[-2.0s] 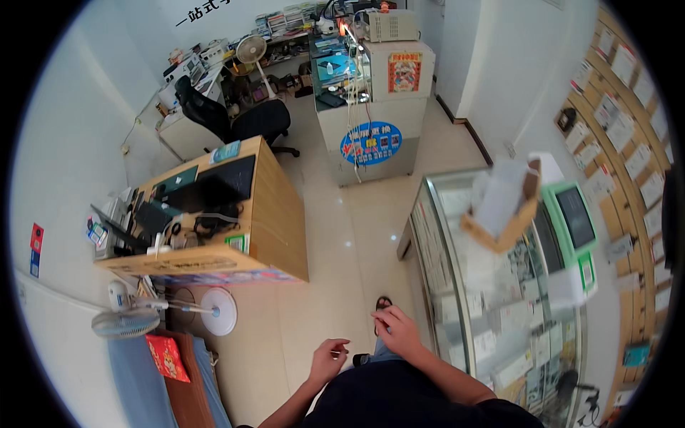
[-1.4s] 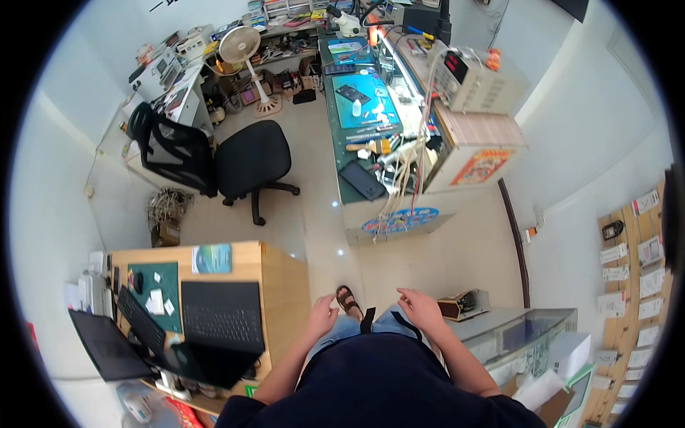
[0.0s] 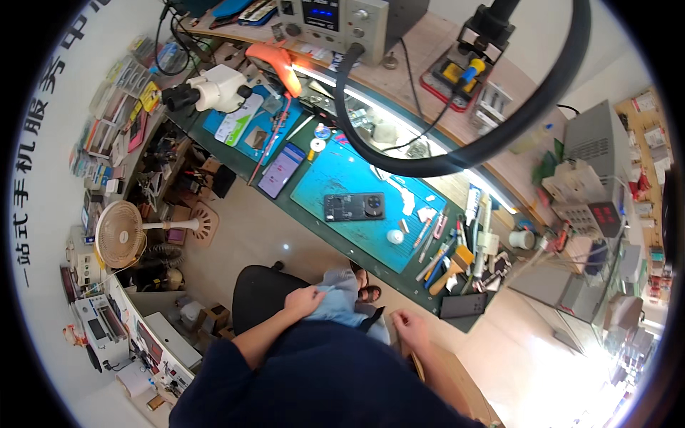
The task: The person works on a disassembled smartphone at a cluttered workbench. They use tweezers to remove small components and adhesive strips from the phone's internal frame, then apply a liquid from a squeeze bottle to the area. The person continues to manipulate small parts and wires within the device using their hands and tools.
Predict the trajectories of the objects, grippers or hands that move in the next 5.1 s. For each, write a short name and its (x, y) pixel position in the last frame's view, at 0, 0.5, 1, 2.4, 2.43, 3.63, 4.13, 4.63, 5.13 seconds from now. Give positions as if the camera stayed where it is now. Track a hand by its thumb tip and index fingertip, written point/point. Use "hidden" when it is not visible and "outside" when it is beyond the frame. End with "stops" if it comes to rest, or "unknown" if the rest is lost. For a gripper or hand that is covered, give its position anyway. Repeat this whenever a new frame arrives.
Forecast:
intact touchscreen smartphone: (281, 170) (281, 170) (281, 170) (242, 141) (239, 134) (240, 119) stops
translucent squeeze bottle: (395, 236) (395, 236) (395, 236) (395, 236) (395, 236) (463, 184) (449, 181) stops
left hand: (324, 294)/(315, 296) (256, 242)/(254, 231) (273, 207)/(271, 187) (252, 155)/(231, 127) (246, 147)/(226, 121) (335, 228)/(345, 193) (330, 199)/(338, 183) (329, 188)/(331, 185) (330, 193)/(331, 190)
right hand: (392, 317)/(393, 316) (325, 280)/(326, 278) (328, 273)/(331, 269) (335, 273)/(336, 268) (332, 274)/(332, 269) (453, 183)/(473, 180) (432, 212)/(447, 201) (363, 216)/(373, 197) (357, 226)/(367, 200)

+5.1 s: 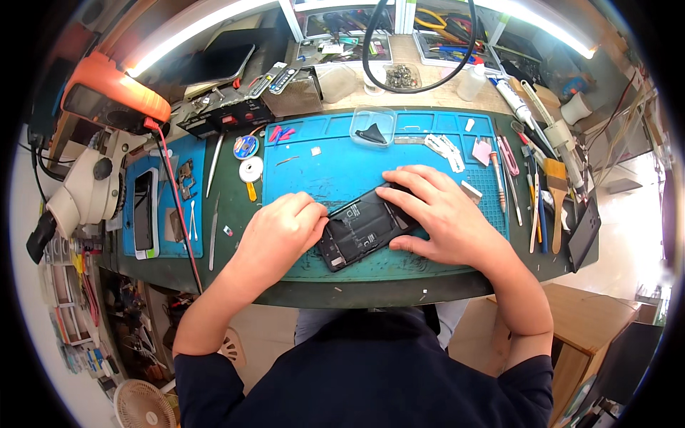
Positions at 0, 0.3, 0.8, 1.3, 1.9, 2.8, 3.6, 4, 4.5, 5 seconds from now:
small clear plastic container: (372, 127) (372, 127) (372, 127) (354, 149) stops
left hand: (319, 223)/(318, 217) (315, 223)/(317, 217) (317, 219)/(315, 217) (320, 223)/(317, 217) (314, 220)/(312, 215) (316, 150)/(316, 146) (316, 266)/(320, 253) (309, 261)/(318, 252) (315, 260)/(315, 250) (333, 255)/(332, 211)
right hand: (397, 242)/(385, 191) (396, 242)/(384, 190) (389, 185)/(389, 151) (366, 169)/(370, 160) (371, 210)/(371, 201) (372, 210)/(370, 203) (372, 210)/(365, 200) (371, 207)/(365, 198) (369, 208)/(368, 201) (429, 184)/(434, 177)

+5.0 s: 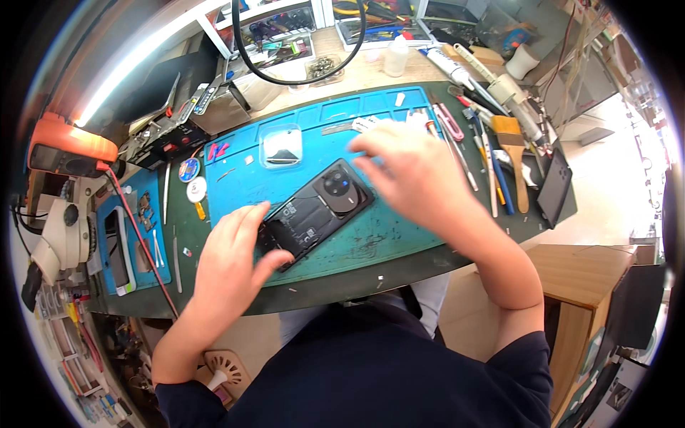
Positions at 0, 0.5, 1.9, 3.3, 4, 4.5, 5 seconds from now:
disassembled black smartphone: (315, 214) (326, 206) (348, 255) (350, 261) (348, 258) (326, 245) (328, 244)
single-edge razor blade: (411, 166) (411, 165) (376, 197) (375, 202) (372, 197) (364, 199) (361, 197)
left hand: (284, 257)/(272, 214) (311, 255)/(298, 186) (347, 312)/(351, 280) (359, 318)/(352, 289) (358, 315)/(350, 284) (317, 313)/(318, 276) (314, 313)/(319, 273)
right hand: (365, 167)/(369, 159) (415, 174)/(420, 159) (392, 204)/(380, 190) (393, 212)/(379, 196) (384, 205)/(380, 194) (375, 207)/(371, 196) (373, 206)/(368, 193)

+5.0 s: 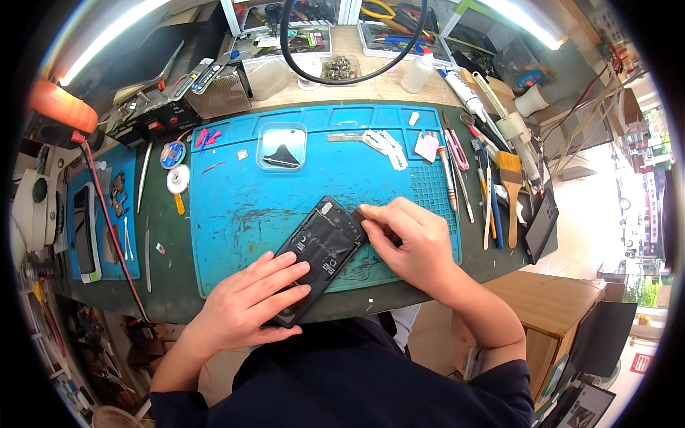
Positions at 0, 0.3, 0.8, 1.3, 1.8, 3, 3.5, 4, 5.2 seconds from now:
single-edge razor blade: (360, 214) (369, 200) (401, 200) stops
thin double-edge razor blade: hidden hidden (396, 151) (408, 129) (365, 210) (363, 216) (361, 216) (361, 211) (362, 209)
left hand: (294, 327)/(305, 288) (284, 321)/(303, 290) (293, 312)/(268, 250) (279, 307)/(262, 252) (297, 309)/(275, 258) unknown
right hand: (368, 224)/(366, 211) (380, 209)/(377, 199) (395, 149)/(403, 143) (408, 136)/(409, 132) (364, 218)/(375, 221) (365, 225)/(377, 227) (364, 224)/(375, 228) (361, 218)/(379, 224) (364, 215)/(378, 218)

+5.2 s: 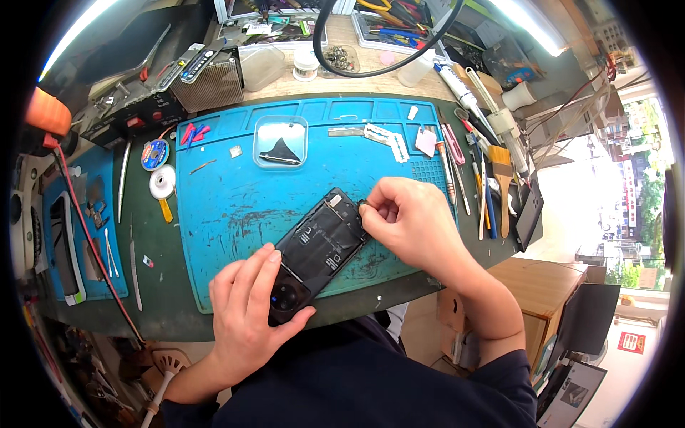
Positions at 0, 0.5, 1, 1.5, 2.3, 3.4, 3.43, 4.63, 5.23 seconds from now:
disassembled black smartphone: (316, 253) (320, 254) (317, 253) (305, 262) (309, 265) (307, 257) (308, 257) (317, 252) (312, 250)
translucent squeeze bottle: (415, 68) (415, 68) (415, 68) (419, 67) (403, 231) (371, 148) stops
left hand: (300, 308)/(275, 254) (301, 310)/(278, 255) (299, 306)/(271, 251) (292, 322)/(233, 264) (329, 351)/(202, 300) (297, 325)/(232, 278) (296, 323)/(236, 277) (314, 301)/(292, 254) (310, 298)/(286, 234)
right hand: (367, 211)/(379, 214) (367, 211)/(376, 214) (355, 210)/(379, 212) (409, 73)/(434, 53) (405, 244)/(404, 215) (364, 165)/(385, 127) (365, 167)/(387, 130) (360, 217)/(376, 222) (355, 214)/(368, 216)

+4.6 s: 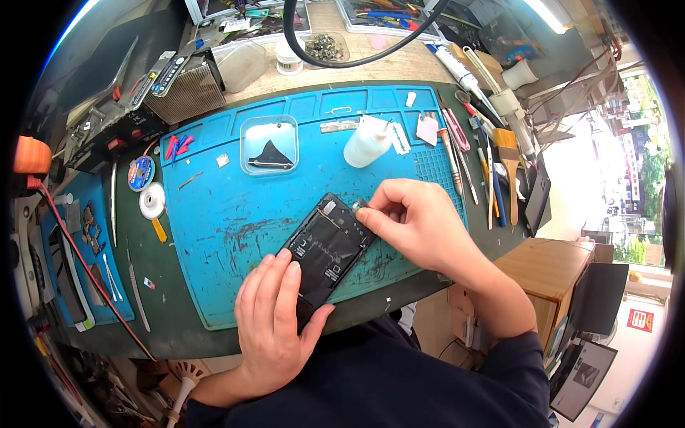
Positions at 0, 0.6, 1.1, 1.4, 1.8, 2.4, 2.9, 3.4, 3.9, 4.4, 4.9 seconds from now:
disassembled black smartphone: (320, 257) (315, 257) (315, 250) (310, 237) (309, 227) (308, 228) (310, 231) (311, 234) (314, 237) (310, 237) (308, 233)
thin double-edge razor blade: (362, 209) (354, 203) (353, 202) (357, 193) (363, 192) (363, 202) (368, 212) (372, 218) (375, 227) (378, 228) (376, 222)
left hand: (321, 306)/(294, 264) (317, 304)/(284, 245) (331, 276)/(301, 199) (323, 261)/(305, 178) (313, 250)/(317, 166) (311, 253)/(317, 171) (312, 255)/(322, 173) (312, 259)/(328, 177) (314, 261)/(332, 182) (314, 263)/(328, 181) (317, 257)/(323, 173)
right hand: (362, 217)/(379, 220) (357, 214)/(370, 213) (355, 213)/(363, 208) (361, 205)/(364, 200) (362, 200)/(362, 201) (366, 209)/(372, 208) (363, 217)/(371, 216) (366, 227)/(375, 225) (374, 232)/(381, 233) (373, 236)/(380, 235) (369, 214)/(371, 217)

